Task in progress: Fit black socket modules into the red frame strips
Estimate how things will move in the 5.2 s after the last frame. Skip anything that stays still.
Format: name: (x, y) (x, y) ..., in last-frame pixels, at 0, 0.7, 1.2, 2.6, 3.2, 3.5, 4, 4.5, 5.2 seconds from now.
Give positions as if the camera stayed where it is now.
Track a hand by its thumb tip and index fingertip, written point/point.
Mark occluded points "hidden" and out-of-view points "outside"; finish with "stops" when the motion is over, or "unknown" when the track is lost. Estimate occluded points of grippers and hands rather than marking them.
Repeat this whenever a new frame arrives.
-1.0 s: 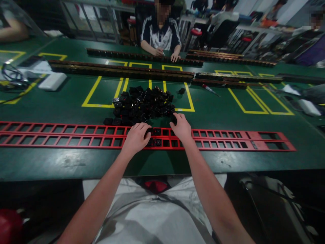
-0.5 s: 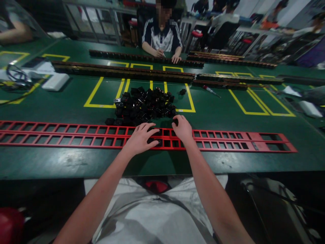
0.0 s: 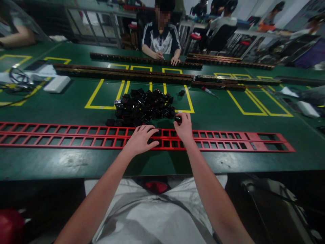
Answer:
black socket module: (178, 119) (176, 127) (173, 131) (167, 133) stops
right hand: (176, 122)/(175, 116) (174, 129)/(177, 124) (169, 134)/(169, 124) (164, 135)/(165, 130) (164, 135)/(165, 129) (164, 136)/(164, 129) (166, 134)/(163, 131) (166, 134)/(163, 131) (171, 123)/(171, 117)

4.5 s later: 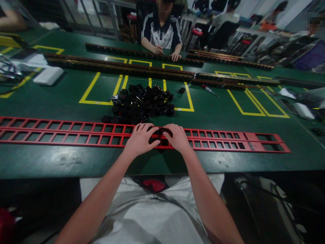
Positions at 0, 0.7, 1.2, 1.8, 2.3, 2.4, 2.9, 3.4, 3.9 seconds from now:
black socket module: hidden (173, 118) (176, 120) (181, 126) (179, 129) (177, 134) (170, 142) (165, 141) (165, 141)
right hand: (165, 132)/(162, 129) (170, 121)/(170, 114) (175, 120)/(176, 117) (183, 126)/(182, 122) (174, 132)/(179, 123) (173, 137)/(175, 128) (165, 145)/(167, 138) (164, 144)/(166, 142) (165, 143)/(165, 144)

